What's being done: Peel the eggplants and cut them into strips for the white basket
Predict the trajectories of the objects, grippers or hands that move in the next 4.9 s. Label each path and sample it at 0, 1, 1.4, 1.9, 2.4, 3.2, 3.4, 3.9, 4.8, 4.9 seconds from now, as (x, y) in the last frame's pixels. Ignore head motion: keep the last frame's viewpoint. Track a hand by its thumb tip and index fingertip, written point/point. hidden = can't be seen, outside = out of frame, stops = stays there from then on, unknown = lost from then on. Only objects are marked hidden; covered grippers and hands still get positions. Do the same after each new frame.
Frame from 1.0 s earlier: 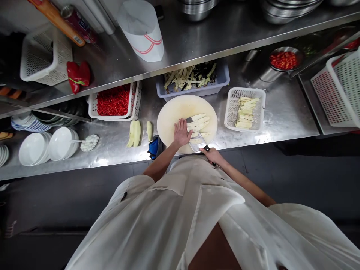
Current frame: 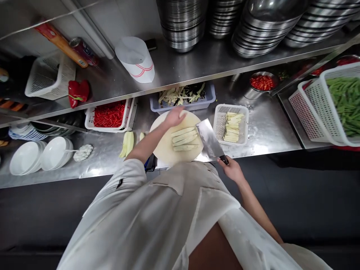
cleaver with black handle: (210, 140) (197, 126) (193, 129) (190, 128) (188, 126) (188, 135) (180, 138) (179, 138) (205, 152) (207, 155)
bunch of peeled eggplant strips: (184, 139) (179, 133) (181, 134) (181, 133) (181, 133) (181, 133) (181, 133) (181, 133) (181, 132) (182, 129)
left hand: (187, 114)/(185, 105) (174, 134)/(169, 126) (172, 132)/(170, 128) (185, 135)/(177, 126) (184, 135)/(177, 126) (148, 133)/(145, 131) (164, 133)/(160, 128) (170, 134)/(166, 127) (180, 135)/(173, 125) (185, 133)/(177, 123)
right hand: (217, 159)/(221, 163) (206, 142)/(208, 140) (201, 142)/(204, 141) (198, 142)/(200, 142) (196, 138)/(199, 136) (196, 151)/(198, 151) (189, 154)/(192, 154) (187, 153)/(190, 153) (210, 167)/(214, 173) (213, 171)/(217, 177)

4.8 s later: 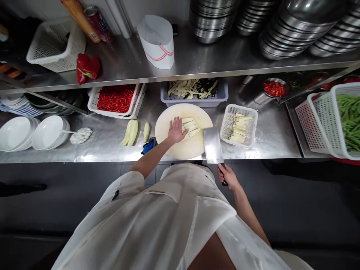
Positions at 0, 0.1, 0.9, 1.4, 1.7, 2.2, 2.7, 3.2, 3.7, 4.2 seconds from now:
cleaver with black handle: (213, 148) (215, 151) (198, 143) (188, 143) (200, 149) (254, 149) (272, 146) (262, 139) (199, 141) (206, 153)
bunch of peeled eggplant strips: (188, 127) (189, 123) (181, 128) (181, 128) (198, 131) (260, 122) (253, 121) (249, 125) hidden hidden
left hand: (189, 129)/(182, 118) (194, 127)/(187, 116) (189, 131)/(180, 120) (186, 133)/(179, 121) (201, 137)/(199, 119) (252, 135)/(252, 122) (250, 122)/(244, 116) (211, 118)/(211, 113) (204, 128)/(202, 121) (169, 111)/(172, 108)
right hand: (217, 163)/(220, 170) (220, 167)/(222, 174) (207, 156)/(210, 162) (191, 152)/(196, 155) (206, 158)/(207, 163) (261, 162)/(253, 168) (265, 160)/(267, 165) (256, 158)/(257, 165) (199, 155)/(204, 160) (204, 173)/(210, 180)

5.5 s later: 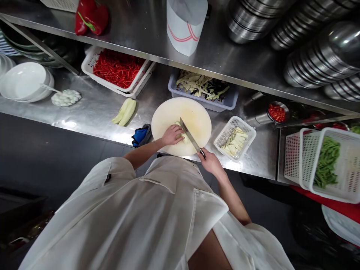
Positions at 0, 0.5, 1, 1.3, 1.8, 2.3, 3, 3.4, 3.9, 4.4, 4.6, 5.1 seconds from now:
cleaver with black handle: (191, 137) (190, 137) (190, 144) (186, 138) (185, 141) (195, 136) (204, 156) (205, 161) (191, 148) (210, 142) (214, 144) (208, 136)
peeled eggplant piece: (181, 132) (181, 131) (179, 133) (182, 136) (180, 135) (183, 132) (184, 134) (186, 137) (188, 133) (195, 129) stops
left hand: (184, 138)/(185, 133) (183, 136)/(184, 133) (178, 138)/(178, 136) (178, 139)/(180, 135) (177, 139)/(180, 135) (185, 137)/(187, 135) (185, 136)/(188, 134) (190, 136)/(197, 137) (188, 142)/(196, 135) (200, 132)/(199, 125) (195, 128)/(195, 125) (196, 126)/(197, 125)
right hand: (199, 153)/(198, 152) (196, 152)/(196, 153) (197, 160)/(197, 160) (193, 154)/(193, 156) (192, 157)/(193, 159) (204, 153)/(206, 154) (213, 174)/(214, 176) (205, 175)/(205, 182) (190, 161)/(187, 165) (213, 154)/(209, 159) (215, 157)/(215, 163) (208, 152)/(208, 154)

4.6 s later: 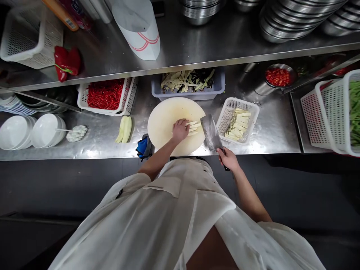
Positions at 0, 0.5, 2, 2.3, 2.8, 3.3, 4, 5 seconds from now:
cleaver with black handle: (212, 135) (203, 130) (206, 129) (205, 130) (201, 127) (199, 129) (197, 132) (188, 140)
left hand: (189, 126)/(189, 122) (190, 123)/(191, 121) (194, 128)/(195, 119) (195, 128)/(196, 119) (194, 129)/(194, 119) (195, 129)/(194, 119) (190, 129)/(188, 119) (185, 129)/(181, 118)
right hand: (216, 149)/(219, 154) (208, 145)/(209, 147) (207, 140)/(210, 144) (205, 140)/(209, 143) (202, 141)/(206, 145) unknown

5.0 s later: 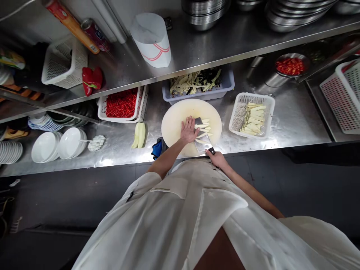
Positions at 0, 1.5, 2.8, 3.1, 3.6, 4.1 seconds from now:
cleaver with black handle: (202, 139) (221, 134) (211, 128) (211, 129) (208, 125) (196, 118)
left hand: (198, 127)/(194, 117) (200, 100)/(192, 101) (198, 136)/(196, 125) (197, 137)/(197, 127) (194, 137)/(194, 130) (193, 138)/(194, 131)
right hand: (205, 148)/(209, 158) (235, 152)/(241, 158) (222, 146)/(226, 145) (223, 147)/(226, 146) (220, 142)/(223, 142) (209, 133)/(212, 132)

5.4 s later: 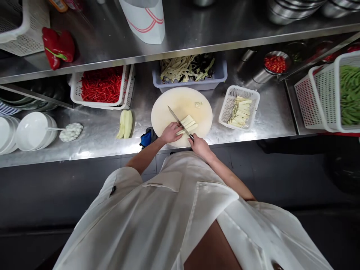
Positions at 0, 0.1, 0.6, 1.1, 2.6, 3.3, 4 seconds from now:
cleaver with black handle: (179, 121) (181, 122) (213, 135) (196, 134) (270, 113) (263, 116) (222, 117)
peeled eggplant piece: (186, 125) (185, 125) (188, 125) (187, 122) (252, 102) (253, 102) (256, 101)
left hand: (183, 135)/(183, 131) (179, 130)/(180, 126) (177, 118)/(180, 116) (192, 126)/(185, 117) (253, 101)/(255, 95) (253, 88)/(250, 87) (190, 121)/(192, 117)
right hand: (190, 140)/(193, 140) (190, 138)/(193, 140) (219, 149)/(220, 155) (204, 142)/(203, 147) (264, 128)/(261, 132) (258, 128)/(256, 132) (231, 132)/(230, 138)

